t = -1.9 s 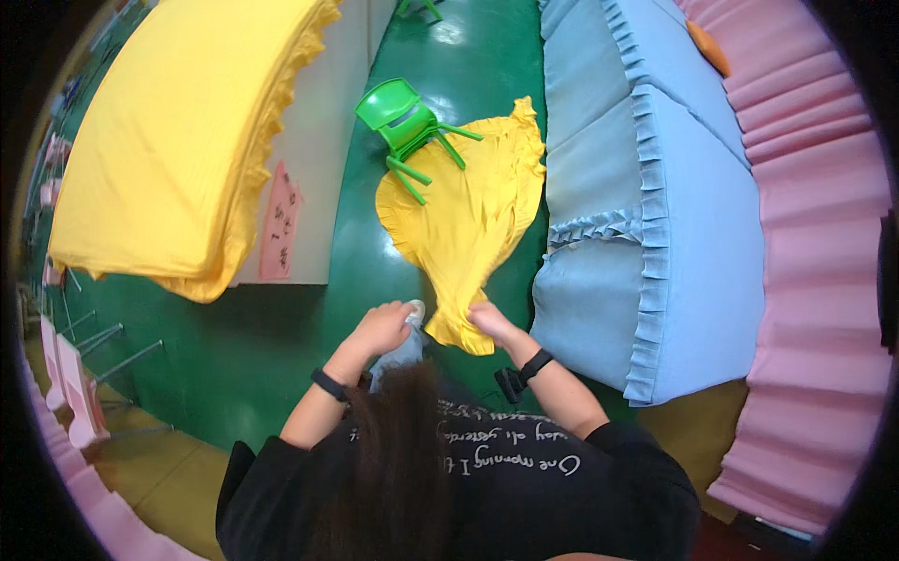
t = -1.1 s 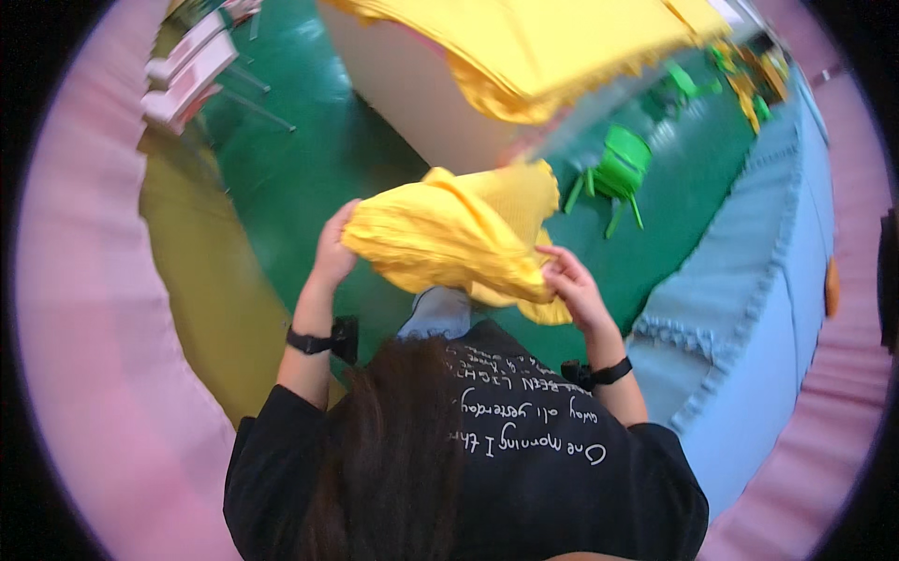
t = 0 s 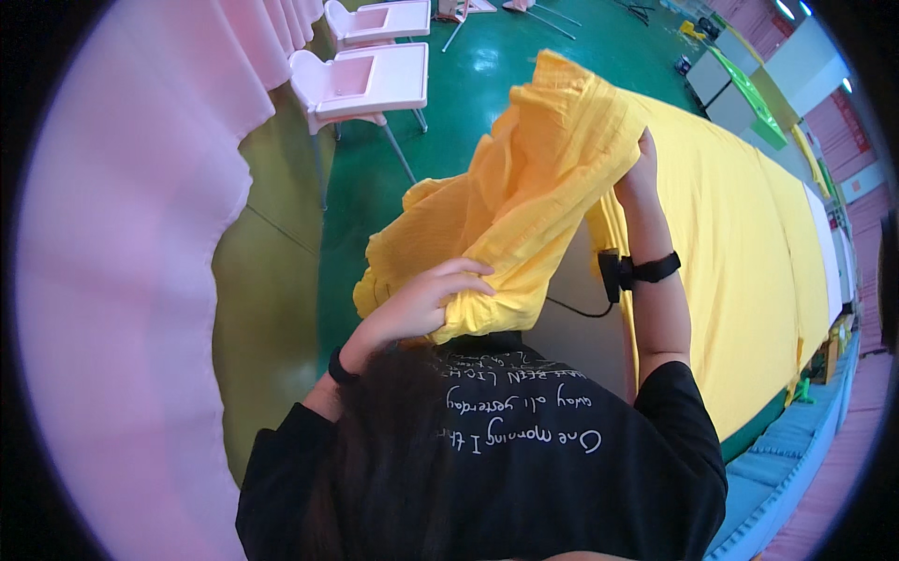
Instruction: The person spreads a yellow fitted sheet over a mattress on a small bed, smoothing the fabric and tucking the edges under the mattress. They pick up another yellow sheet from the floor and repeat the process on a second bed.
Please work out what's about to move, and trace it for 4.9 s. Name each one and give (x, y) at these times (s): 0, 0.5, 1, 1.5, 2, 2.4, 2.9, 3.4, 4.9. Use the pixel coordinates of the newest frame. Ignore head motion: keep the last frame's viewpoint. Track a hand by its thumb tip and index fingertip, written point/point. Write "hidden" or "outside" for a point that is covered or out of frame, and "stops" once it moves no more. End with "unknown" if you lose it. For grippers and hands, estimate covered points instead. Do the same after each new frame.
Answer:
yellow ruffled fitted sheet: (506, 210) (488, 94) outside (577, 55) (595, 73) (607, 75) (643, 46) (677, 15) (761, 82)
left hand: (464, 304)/(489, 293) (452, 137)/(467, 126) (463, 49)/(469, 47) (486, 14)/(488, 16) (491, 0)/(494, 2) (527, 7)/(530, 10) (591, 5)/(594, 8) (644, 16)/(649, 18) (748, 83)/(751, 87)
right hand: (611, 126)/(610, 109) (508, 46)/(505, 39) outside (642, 48)/(647, 48) (655, 61)/(661, 64) (656, 74)/(661, 78) (673, 46)/(677, 48) (705, 17)/(706, 14) (774, 77)/(774, 78)

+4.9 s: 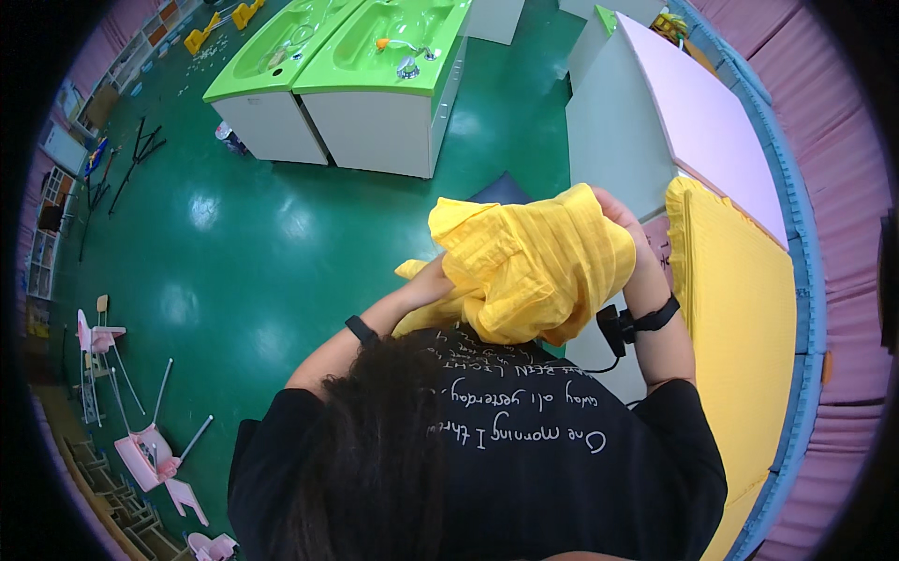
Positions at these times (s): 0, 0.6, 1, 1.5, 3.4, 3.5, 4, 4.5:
yellow ruffled fitted sheet: (527, 266) (529, 42) (536, 23) (494, 12) (746, 56) (726, 61) (689, 88) (673, 76)
left hand: (472, 279)/(477, 250) (451, 42)/(453, 14) (498, 32)/(498, 24) outside (703, 9)/(706, 9) (701, 23)/(708, 25) (637, 52)/(643, 54) (634, 20)/(638, 23)
right hand: (592, 220)/(572, 188) (600, 1)/outside outside outside (801, 102)/(803, 95) (775, 122)/(776, 112) (683, 128)/(709, 126) (670, 84)/(679, 89)

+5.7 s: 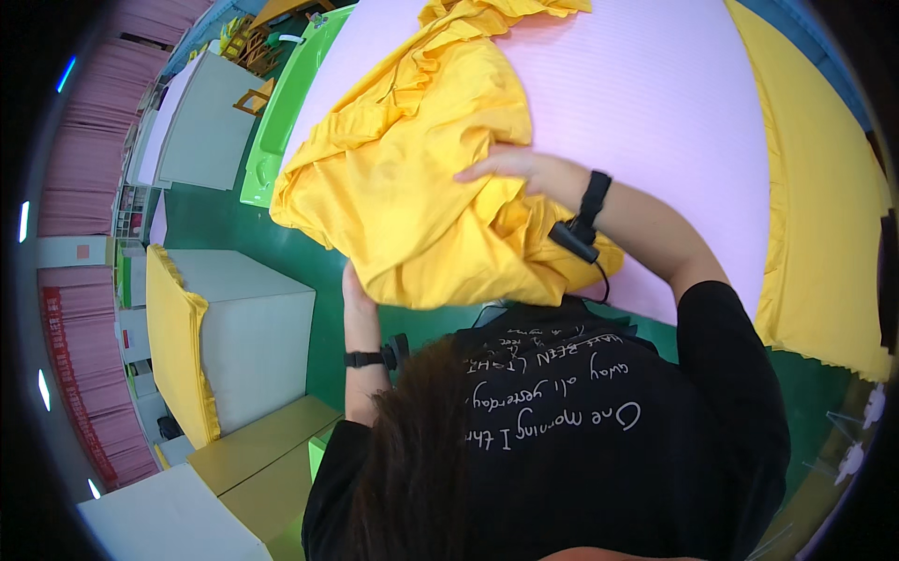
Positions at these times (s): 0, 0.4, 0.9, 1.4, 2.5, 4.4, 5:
yellow ruffled fitted sheet: (428, 168) (588, 87) (604, 150) (585, 148) (536, 9) (365, 115) (371, 146)
left hand: (358, 247)/(370, 233) (465, 91)/(462, 82) (492, 200)/(510, 175) (490, 142)/(493, 128) (230, 29)/(228, 7) (254, 58)/(268, 48) (293, 174)/(318, 163)
right hand: (464, 174)/(456, 160) (763, 52)/(755, 45) (703, 196)/(714, 166) (654, 150)/(653, 114) unknown

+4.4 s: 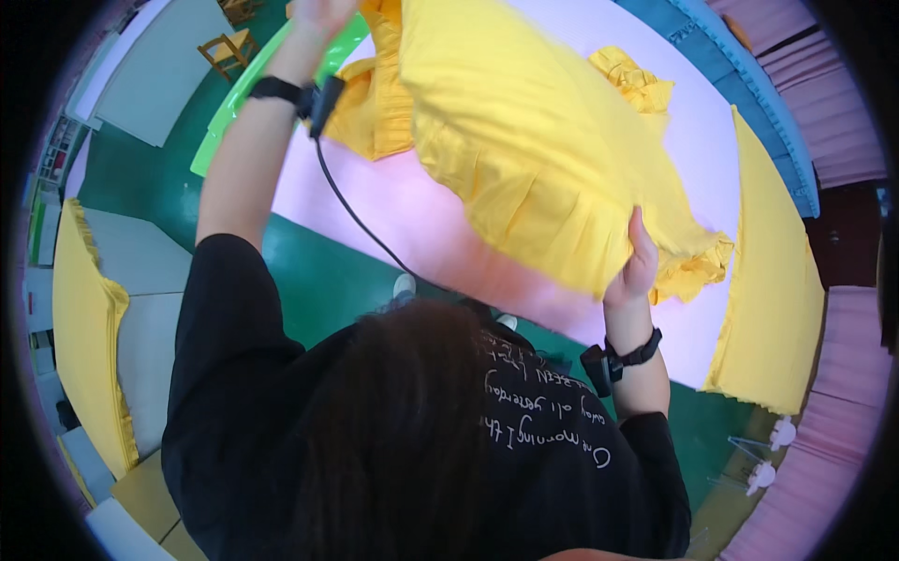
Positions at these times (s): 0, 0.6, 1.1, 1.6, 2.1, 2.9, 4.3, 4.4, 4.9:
yellow ruffled fitted sheet: (534, 147) (471, 166) (404, 175) (410, 165) (438, 178) (538, 179) (608, 258) (619, 258) (663, 254)
left hand: outside (331, 154)/(373, 153) (257, 165)/(271, 160) (294, 171)/(309, 170) (302, 173)/(309, 165) (571, 269)/(593, 232) (599, 361)/(598, 341) (616, 362)/(618, 338) (622, 350)/(640, 321)
right hand: (633, 216)/(599, 183) (539, 254)/(520, 241) (384, 258)/(385, 242) (385, 271)/(395, 262) (400, 295)/(401, 291) (615, 322)/(608, 315) (697, 257)/(681, 247) (675, 263)/(671, 244) (781, 219)/(776, 209)

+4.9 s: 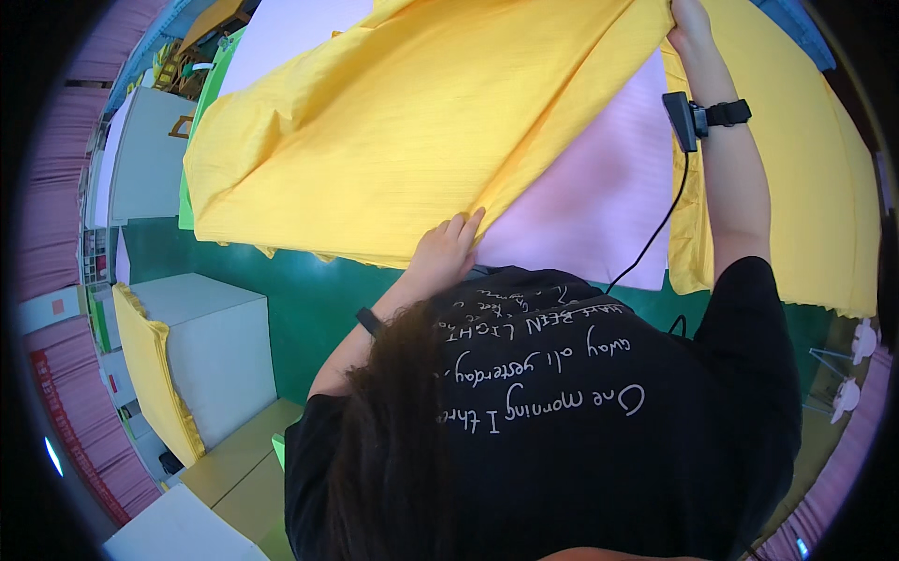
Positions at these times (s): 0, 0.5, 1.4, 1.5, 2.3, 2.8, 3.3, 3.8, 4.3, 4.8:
yellow ruffled fitted sheet: (414, 126) (419, 125) (456, 132) (478, 134) (534, 186) (551, 192) (578, 187) (571, 174) (544, 163) (544, 145)
left hand: (473, 256)/(477, 213) (453, 216)/(471, 189) (490, 234)/(479, 236) (500, 229)/(490, 227) (621, 125)/(623, 106) (618, 126)/(634, 115) (702, 66)/(695, 55) (650, 106)/(645, 70) (603, 35)/(599, 22) (587, 41)/(585, 26)
right hand: outside (573, 138)/(558, 133) (610, 157)/(606, 150) (637, 183)/(638, 171) (643, 301)/(628, 287) (667, 310)/(652, 296) (659, 294)/(661, 285) (659, 288)/(659, 273) (640, 268)/(640, 263) (638, 268)/(643, 266)

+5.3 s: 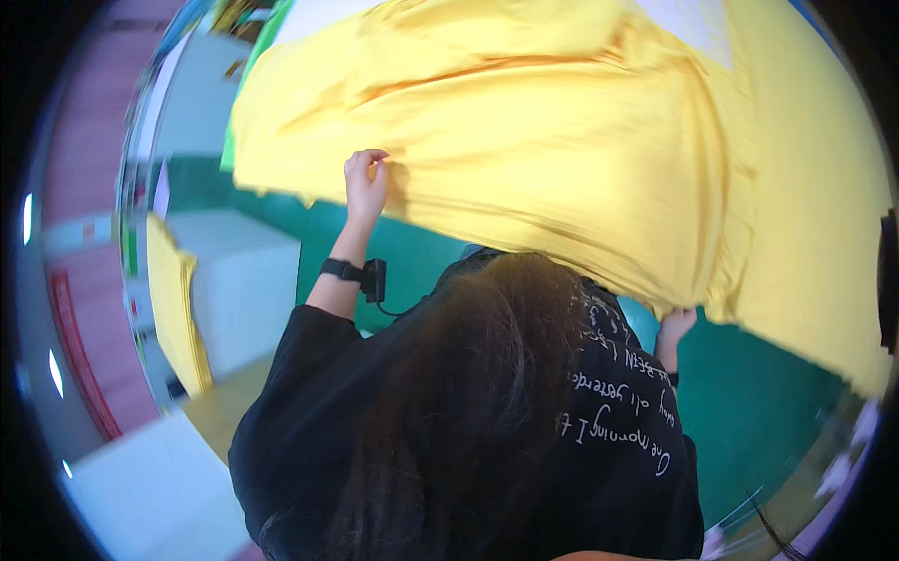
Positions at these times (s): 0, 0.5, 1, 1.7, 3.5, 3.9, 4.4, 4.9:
yellow ruffled fitted sheet: (492, 133) (464, 139) (416, 128) (366, 82) stops
left hand: (384, 166)/(387, 163) (328, 185)/(344, 179) (338, 192)/(341, 189) (305, 281)/(308, 277) (200, 166)/(202, 164) (203, 130)/(206, 128) (208, 76)/(210, 75) (244, 11)/(246, 10)
right hand: (676, 304)/(679, 295) (714, 303)/(711, 299) (690, 300)/(704, 320) (397, 182)/(395, 155) (236, 111)/(242, 100) (248, 83)/(255, 75) (243, 35)/(248, 31) outside

